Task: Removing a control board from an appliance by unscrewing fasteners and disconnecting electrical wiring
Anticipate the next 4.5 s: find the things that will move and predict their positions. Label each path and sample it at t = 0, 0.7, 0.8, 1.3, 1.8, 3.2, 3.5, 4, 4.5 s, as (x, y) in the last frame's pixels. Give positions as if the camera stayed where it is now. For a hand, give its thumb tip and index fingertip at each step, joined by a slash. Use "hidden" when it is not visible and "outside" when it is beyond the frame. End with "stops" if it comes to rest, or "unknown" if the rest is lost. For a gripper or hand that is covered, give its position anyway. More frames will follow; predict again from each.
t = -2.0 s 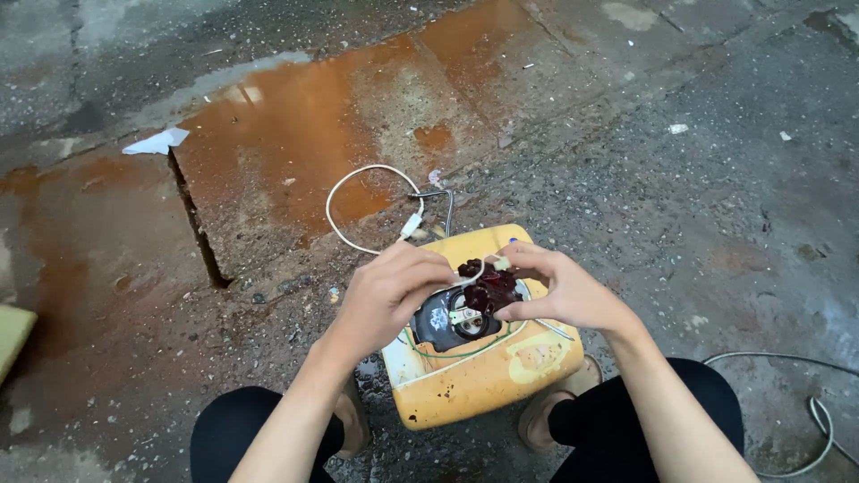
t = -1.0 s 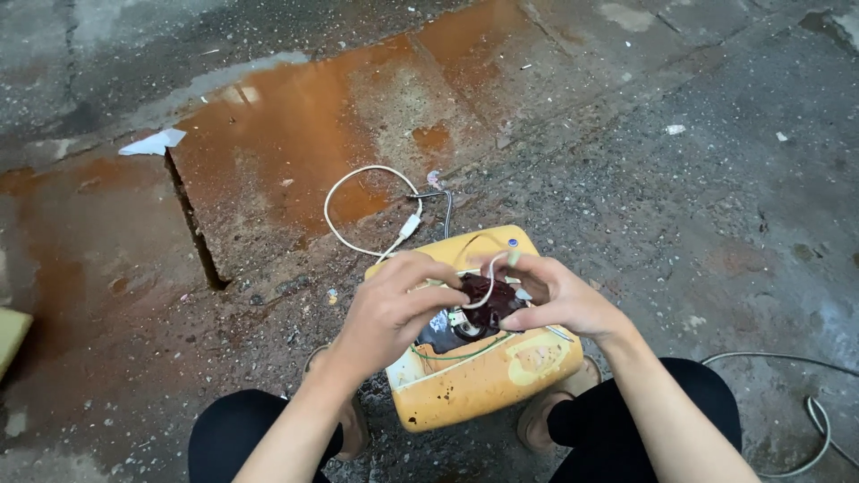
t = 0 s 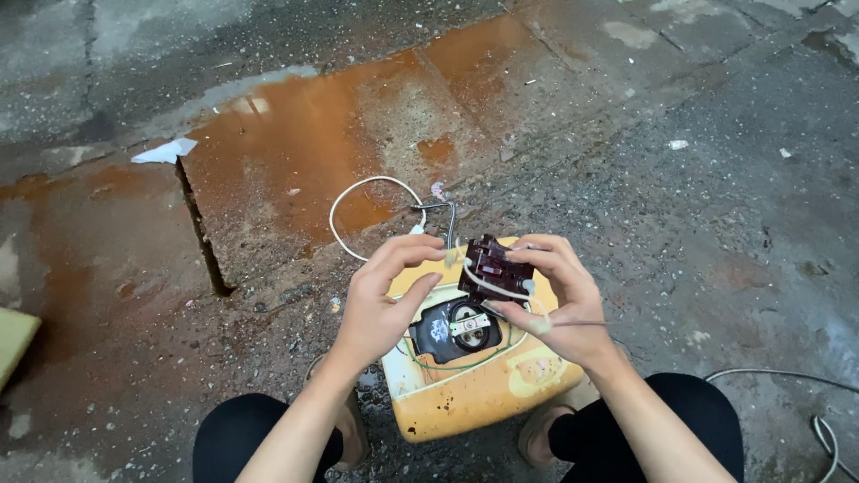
dark maroon control board with attached wires: (495, 271) (465, 295) (463, 295) (459, 302) (474, 272) (457, 309) (459, 306) (448, 308) (447, 309)
left hand: (437, 276)/(446, 252) (428, 269)/(423, 273) (428, 268)/(423, 274) (432, 279)/(424, 279) (455, 285)/(439, 261) (420, 251)/(413, 213) (420, 256)/(406, 199) (437, 272)/(418, 217) (434, 257)/(432, 259)
right hand: (489, 304)/(506, 256) (462, 322)/(463, 268) (457, 322)/(465, 272) (453, 328)/(469, 276) (469, 298)/(499, 251) (477, 322)/(468, 282) (479, 317)/(472, 278) (468, 322)/(467, 284) (464, 324)/(464, 287)

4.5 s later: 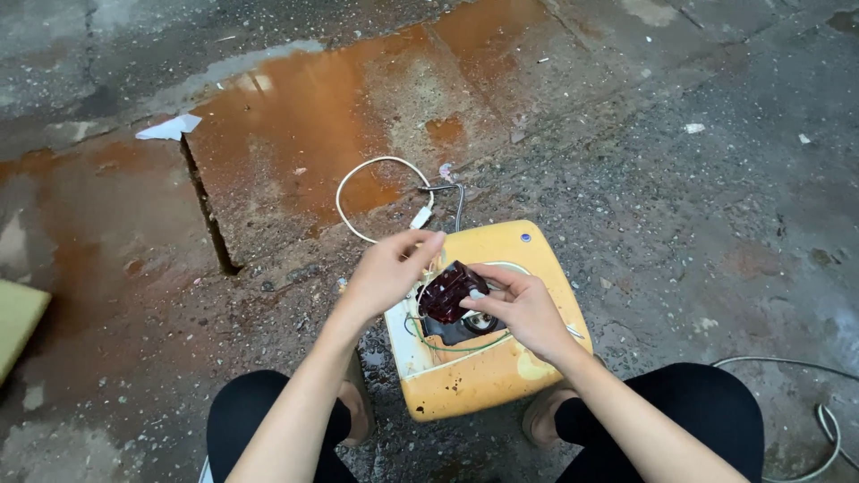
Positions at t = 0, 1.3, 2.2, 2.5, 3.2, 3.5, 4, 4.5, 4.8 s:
dark maroon control board with attached wires: (452, 293) (448, 297) (451, 302) (452, 304) (457, 297) (459, 299) (459, 301) (458, 308) (464, 319)
left hand: (440, 239)/(438, 241) (446, 264)/(448, 233) (444, 267)/(448, 238) (449, 276)/(448, 246) (466, 314)/(460, 258) (466, 311)/(458, 272) (453, 282)/(456, 255) (453, 289)/(452, 273) (453, 299)/(455, 284)
right hand: (470, 308)/(470, 270) (459, 312)/(462, 276) (464, 317)/(466, 281) (467, 318)/(468, 282) (475, 312)/(478, 279) (478, 314)/(481, 281) (476, 318)/(474, 274) (481, 325)/(477, 281) (484, 337)/(479, 291)

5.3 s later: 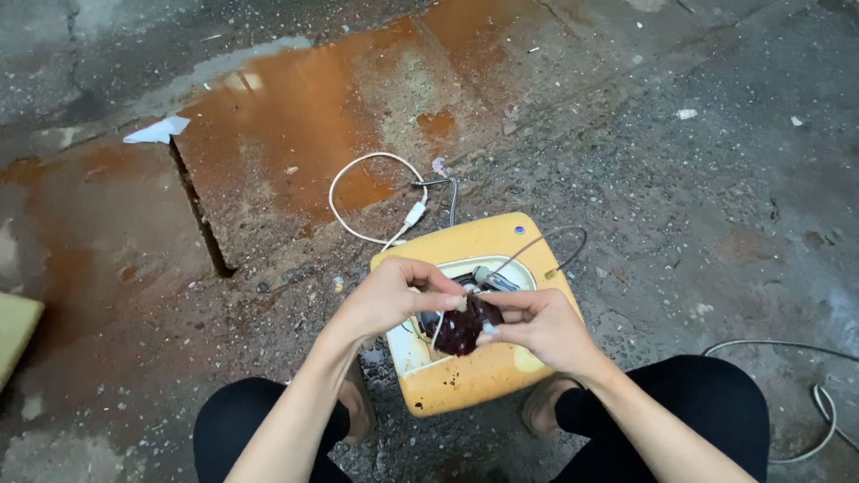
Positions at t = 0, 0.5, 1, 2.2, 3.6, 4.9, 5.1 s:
dark maroon control board with attached wires: (464, 322) (477, 274) (482, 236) (496, 208) (495, 198) (452, 251) (447, 256)
left hand: (458, 303)/(458, 289) (441, 257)/(442, 247) (424, 232)/(427, 221) (477, 256)/(466, 248) (462, 246)/(457, 237) (437, 292)/(436, 221) (451, 297)/(446, 225)
right hand: (482, 343)/(478, 296) (492, 280)/(496, 268) (498, 233)/(495, 242) (515, 211)/(504, 220) (504, 214)/(502, 215) (468, 264)/(471, 246) (462, 268)/(465, 249)

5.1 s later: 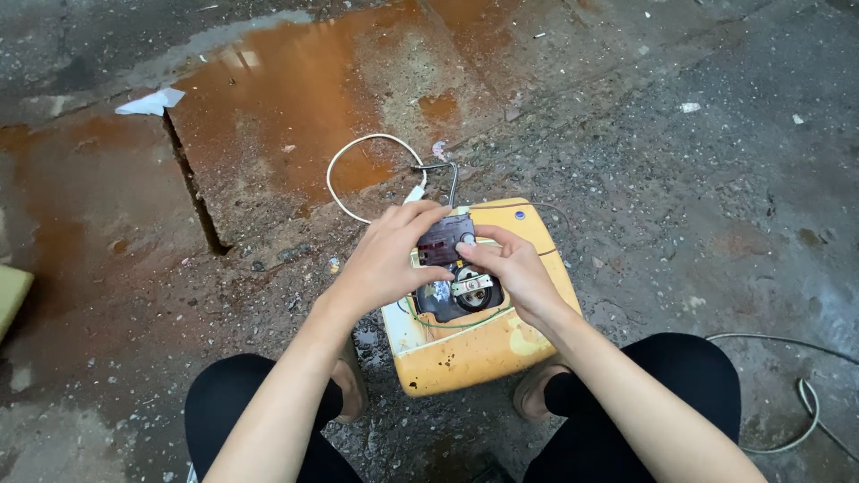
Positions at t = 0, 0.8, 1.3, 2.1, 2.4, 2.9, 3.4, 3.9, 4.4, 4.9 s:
dark maroon control board with attached wires: (446, 239) (403, 201) (399, 194) (377, 179) (356, 191) (381, 215) (419, 240) (433, 271) (431, 287) (430, 291)
left hand: (449, 280)/(446, 208) (411, 220)/(398, 181) (413, 223)/(387, 176) (394, 196)/(361, 163) (366, 190)/(348, 180) (391, 215)/(375, 205) (431, 267)/(410, 224) (438, 296)/(428, 256) (430, 312)/(423, 274) (429, 316)/(422, 276)
right hand: (461, 252)/(463, 233) (457, 264)/(446, 280) (508, 233)/(500, 216) (525, 210)/(510, 207) (483, 255)/(479, 253) (496, 282)/(496, 266) (449, 294)/(440, 306) (452, 327)/(452, 321) (421, 382)/(425, 349) (431, 376)/(430, 350)

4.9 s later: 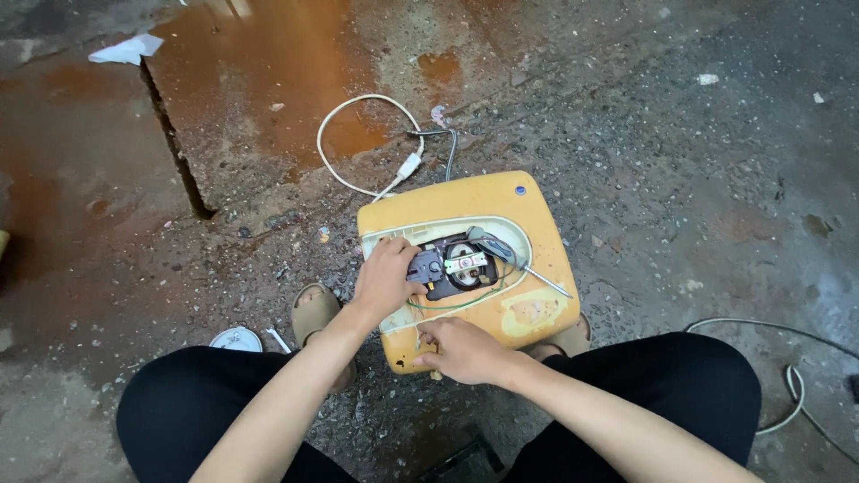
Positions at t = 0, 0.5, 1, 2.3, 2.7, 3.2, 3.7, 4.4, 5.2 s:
left hand: (422, 294)/(415, 251) (424, 293)/(412, 255) (427, 286)/(414, 249) (438, 291)/(433, 295) (432, 299)/(431, 303) (423, 290)/(419, 297) (424, 288)/(423, 296) (436, 277)/(437, 267) (433, 276)/(422, 269)
right hand: (422, 358)/(422, 331) (455, 319)/(452, 301) (484, 307)/(480, 284) (497, 278)/(489, 275) (526, 266)/(529, 256) (512, 271)/(513, 261) (492, 290)/(490, 277) (469, 277)/(467, 271) (463, 266)/(460, 272)

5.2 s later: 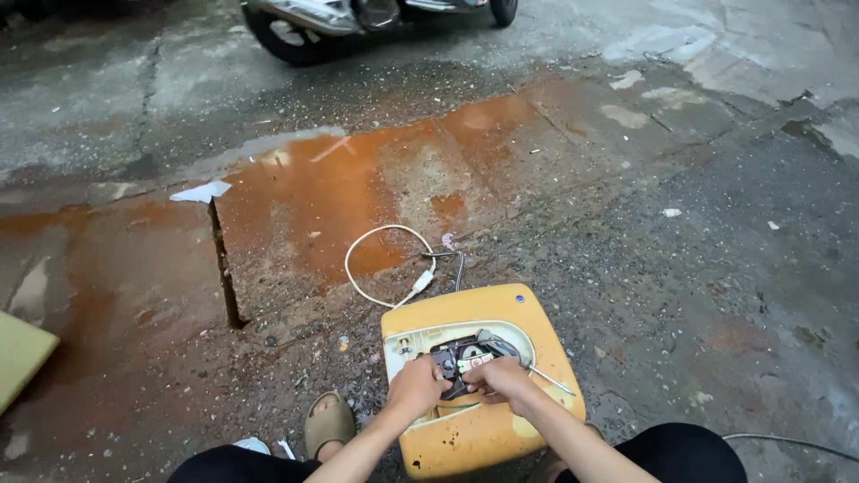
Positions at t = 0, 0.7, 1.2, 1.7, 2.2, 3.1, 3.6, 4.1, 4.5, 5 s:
dark maroon control board with attached wires: (439, 365) (435, 365) (431, 368) (433, 364) (435, 367) (440, 364) (446, 352) (440, 302) (440, 292) (451, 299)
left hand: (443, 386)/(433, 380) (439, 398)/(433, 390) (437, 402)/(438, 393) (438, 403)/(438, 393) (450, 409)/(445, 397) (438, 388)/(435, 351) (452, 373)/(429, 346) (472, 313)/(430, 293) (466, 303)/(427, 275) (476, 314)/(439, 280)
right hand: (471, 376)/(468, 382) (469, 385)/(468, 388) (470, 397)/(470, 393) (472, 399)/(470, 396) (468, 404)/(462, 401) (458, 406)/(456, 403) (468, 392)/(475, 395) (486, 320)/(483, 315) (485, 316)/(483, 307) (489, 318)/(489, 306)

